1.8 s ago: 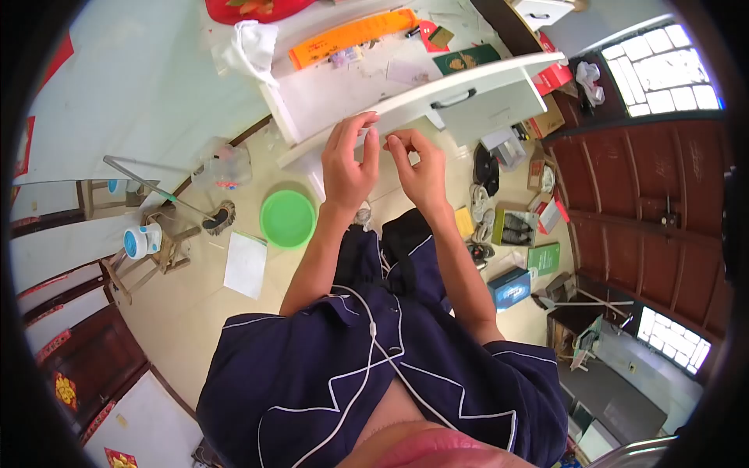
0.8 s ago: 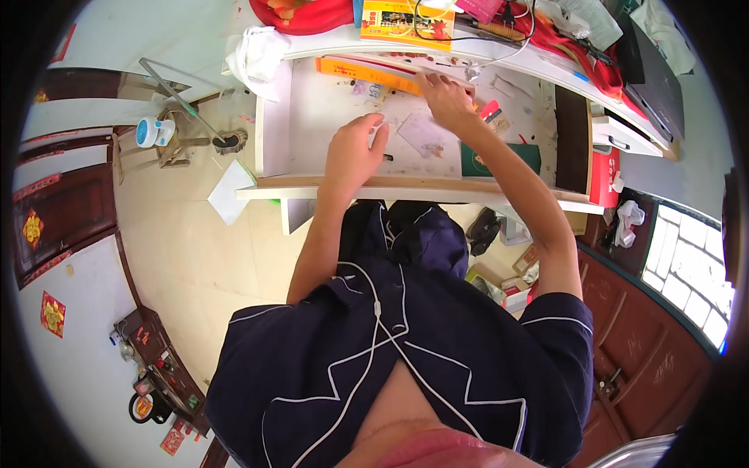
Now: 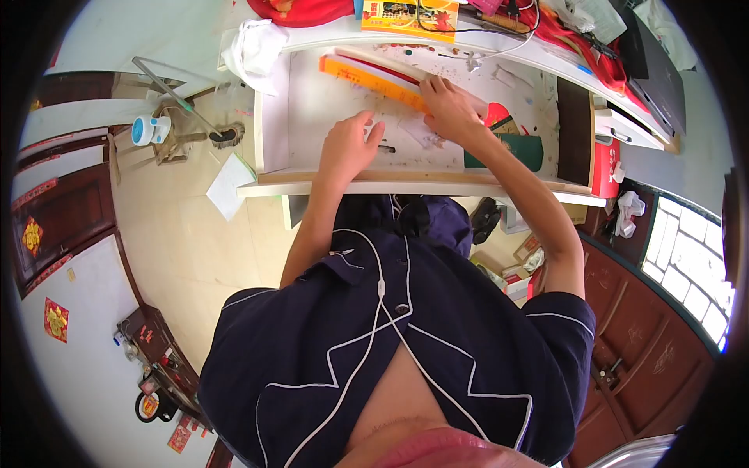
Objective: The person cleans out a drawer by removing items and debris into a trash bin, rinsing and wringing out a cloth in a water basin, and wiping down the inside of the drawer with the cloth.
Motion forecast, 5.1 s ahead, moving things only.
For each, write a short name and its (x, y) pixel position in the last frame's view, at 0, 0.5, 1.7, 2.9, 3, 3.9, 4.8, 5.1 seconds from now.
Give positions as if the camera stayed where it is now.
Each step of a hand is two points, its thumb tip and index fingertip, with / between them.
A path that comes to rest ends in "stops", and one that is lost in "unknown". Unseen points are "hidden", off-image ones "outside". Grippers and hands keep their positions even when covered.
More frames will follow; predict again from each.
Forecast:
long orange box: (400, 84) (369, 108) (293, 114) (332, 9) outside outside hidden hidden
green envelope with gold emblem: (510, 151) (510, 151) (510, 151) (510, 151) (510, 151) (510, 151) (499, 149) (493, 152)
left hand: (380, 124)/(374, 120) (380, 140)/(371, 120) (306, 117)/(308, 99) (239, 51)/(216, 38) (223, 14)/(205, 6) (293, 48)/(305, 38) (429, 163)/(423, 150) (432, 157)/(430, 143)
right hand: (426, 111)/(425, 87) (443, 152)/(439, 118) (396, 154)/(376, 113) (462, 24)/outside outside (469, 68)/(480, 69) (501, 136)/(501, 134) (504, 136)/(498, 127)

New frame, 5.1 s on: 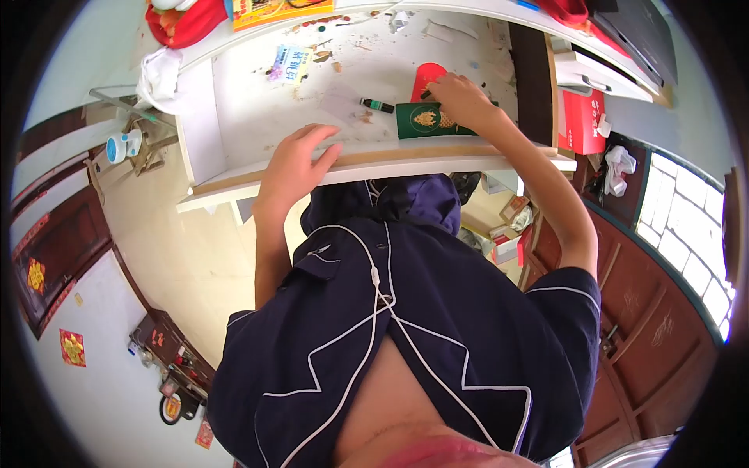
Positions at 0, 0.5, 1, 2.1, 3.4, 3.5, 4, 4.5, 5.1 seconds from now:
green envelope with gold emblem: (435, 119) (337, 138) (306, 134) (329, 142) (339, 145) (338, 137) (300, 90) (347, 97) (352, 95)
white paper slip: (345, 101) (345, 101) (345, 101) (345, 101) (327, 125) (329, 120) (367, 83) (329, 68) (332, 65)
small black and green bottle: (378, 105) (378, 105) (378, 105) (371, 103) (342, 127) (345, 120) (381, 98) (347, 94) (352, 91)
gold plastic card: (447, 92) (447, 92) (447, 92) (447, 92) (447, 92) (447, 92) (447, 92) (447, 92) (429, 94)
left hand: (336, 146)/(335, 130) (302, 136)/(297, 133) (265, 137)/(261, 138) (319, 148)/(317, 141) (311, 145)/(308, 143) (310, 136)/(307, 136) (293, 77)/(282, 89) (344, 75)/(343, 81) (350, 76)/(344, 81)
right hand: (443, 101)/(434, 92) (338, 128)/(333, 118) (306, 64)/(315, 49) (368, 102)/(376, 93) (347, 132)/(343, 116) (348, 121)/(347, 108) (380, 106)/(394, 95) (379, 99)/(384, 85) (429, 107)/(430, 87)

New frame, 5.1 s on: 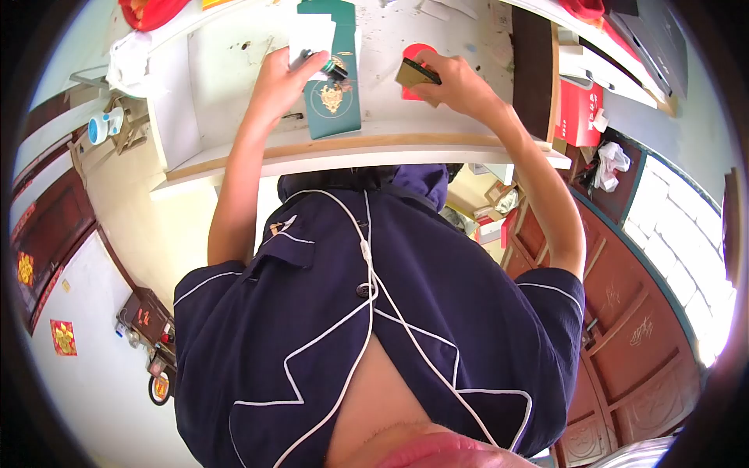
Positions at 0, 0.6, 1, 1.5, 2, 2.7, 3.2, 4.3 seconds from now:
green envelope with gold emblem: (331, 73) (327, 91) (299, 101) (290, 104) (343, 90) (453, 64) (451, 62) (399, 82)
white paper slip: (310, 41) (292, 47) (258, 63) (249, 65) (306, 50) (428, 24) (427, 23) (374, 45)
small black and green bottle: (331, 69) (325, 80) (302, 97) (295, 98) (343, 85) (449, 63) (451, 63) (402, 78)
gold plastic card: (417, 75) (361, 62) (330, 66) (324, 73) (390, 61) (498, 6) outside hidden
left hand: (328, 54)/(322, 59) (308, 62)/(313, 54) (285, 80)/(288, 71) (273, 83)/(279, 73) (323, 67)/(330, 64) (439, 42)/(430, 38) (438, 43)/(433, 46) (392, 60)/(387, 59)
right hand: (415, 89)/(418, 67) (388, 65)/(391, 59) (367, 54)/(358, 51) (356, 82)/(359, 71) (426, 90)/(427, 84) (527, 21)/(523, 22) outside (478, 100)/(468, 76)

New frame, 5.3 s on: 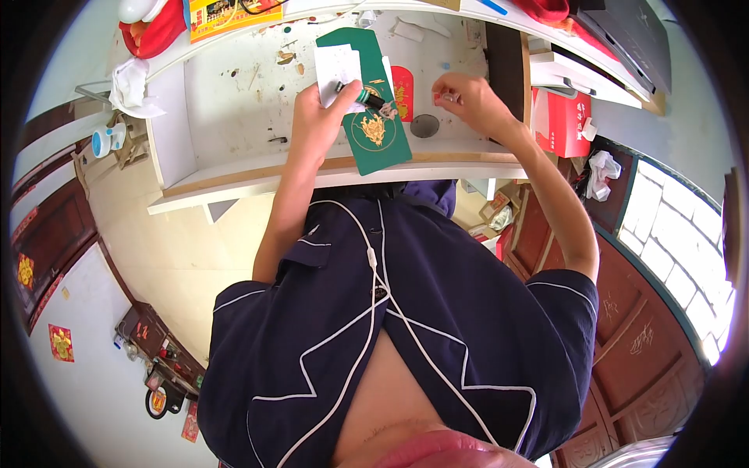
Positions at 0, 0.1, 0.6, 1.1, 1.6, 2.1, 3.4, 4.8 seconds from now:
green envelope with gold emblem: (367, 101) (367, 99) (370, 89) (370, 88) (370, 87) (355, 92) (357, 123) (364, 128)
white paper slip: (337, 70) (337, 68) (337, 61) (341, 58) (341, 58) (322, 66) (325, 64) (334, 61)
small black and green bottle: (369, 99) (369, 97) (370, 92) (372, 94) (372, 92) (356, 93) (323, 92) (326, 99)
gold plastic card: (442, 4) (442, 4) (442, 4) outside (434, 6) (438, 6) hidden hidden
red envelope: (401, 92) (401, 92) (401, 92) (401, 92) (401, 92) (401, 92) (358, 89) (360, 100)
small silver coin: (446, 96) (434, 90) (361, 62) (369, 68) (370, 67) (349, 66) hidden (363, 94)
left hand: (358, 85)/(356, 88) (359, 82)/(357, 84) (351, 78)/(355, 72) (355, 76)/(358, 74) (357, 76)/(359, 74) (342, 79)/(342, 77) (341, 86)/(341, 80) (351, 96)/(352, 79)
right hand: (440, 105)/(439, 97) (438, 87)/(439, 77) (435, 40)/(433, 16) (458, 13)/outside (463, 15)/(457, 34) (416, 65)/(426, 75) (378, 126)/(373, 113) (367, 101)/(366, 85)

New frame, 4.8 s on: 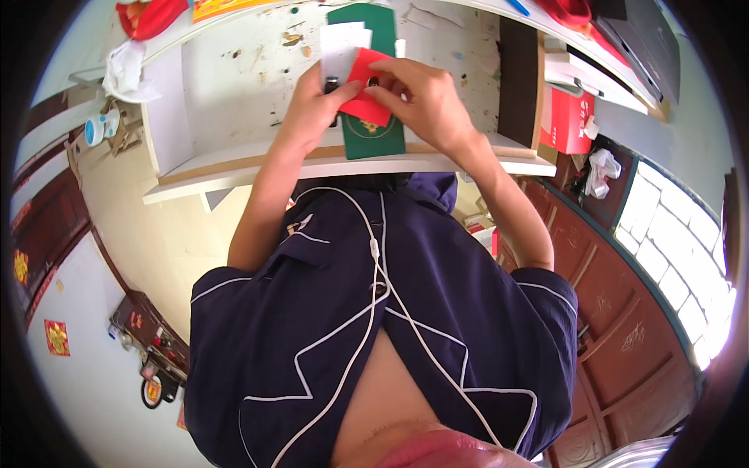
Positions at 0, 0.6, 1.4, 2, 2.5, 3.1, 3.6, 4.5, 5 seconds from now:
green envelope with gold emblem: (371, 117) (357, 110) (357, 94) (351, 105) (364, 103) (389, 184) (372, 275) (343, 268) (342, 249)
white paper slip: (343, 47) (337, 48) (336, 48) (325, 48) (335, 51) (401, 135) (395, 265) (355, 267) (356, 249)
small black and green bottle: (332, 85) (325, 85) (325, 83) (317, 83) (325, 86) (362, 163) (371, 262) hidden hidden
red envelope: (370, 88) (367, 85) (366, 85) (362, 83) (370, 87) (396, 198) (369, 288) (340, 277) (343, 257)
small silver coin: (373, 82) (368, 79) (365, 79) (358, 75) (368, 78) (398, 184) (370, 276) (341, 267) hidden
red pen cap: hidden (448, 89) (426, 110) (431, 104) (447, 77) (428, 207) (372, 299) hidden hidden
gray round disc: (432, 114) (432, 114) (434, 118) (443, 111) (453, 98) (409, 221) (362, 302) (336, 283) (344, 260)
left hand: (359, 83)/(361, 65) (351, 82)/(350, 66) (351, 81)/(349, 65) (345, 79)/(341, 64) (354, 85)/(351, 66) (390, 182)/(405, 161) (372, 275)/(386, 270) (341, 266)/(347, 266) (347, 255)/(353, 244)
right hand: (377, 90)/(377, 73) (446, 88)/(454, 86) (431, 115)/(426, 98) (441, 102)/(444, 92) (456, 88)/(460, 84) (421, 213)/(429, 211) (363, 293)/(369, 295) (334, 279)/(334, 281) (337, 256)/(338, 259)

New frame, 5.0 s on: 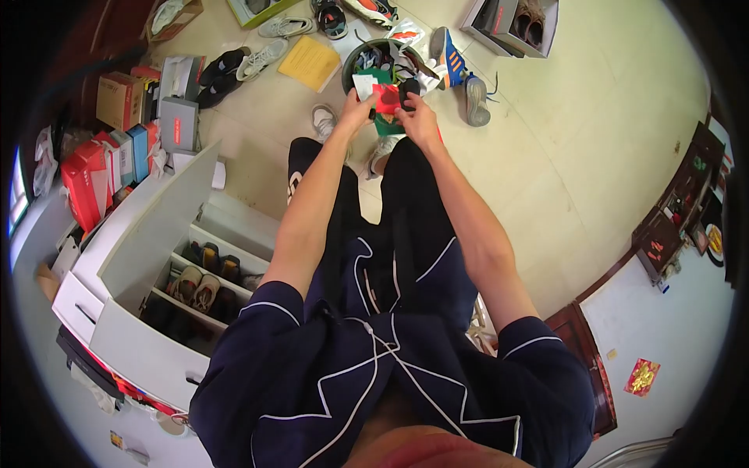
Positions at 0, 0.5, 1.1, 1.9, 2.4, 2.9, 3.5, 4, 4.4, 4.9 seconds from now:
green envelope with gold emblem: (384, 103) (380, 72) hidden hidden hidden hidden hidden hidden hidden hidden
red envelope: (387, 98) (379, 68) hidden hidden hidden hidden hidden hidden hidden hidden
white cloth: (298, 439) (298, 439) (298, 439) (298, 439) (298, 439) (264, 420) (296, 390) (287, 399) (297, 408) (311, 420)
left hand: (380, 94)/(366, 89) (374, 111)/(373, 100) (208, 317)/(209, 293) (234, 426)/(233, 424) (294, 447)/(303, 456) (271, 424)/(270, 424) (292, 410)/(293, 408) (296, 414)/(294, 411) (298, 410)/(297, 405) (300, 441)/(299, 442)
right hand: (397, 107)/(406, 94) (379, 110)/(364, 119) (195, 264)/(208, 255) (233, 429)/(232, 428) (245, 431)/(244, 429) (254, 427)/(253, 424) (288, 393)/(293, 403) (281, 400)/(285, 411) (282, 387)/(295, 396) (310, 424)/(314, 430)

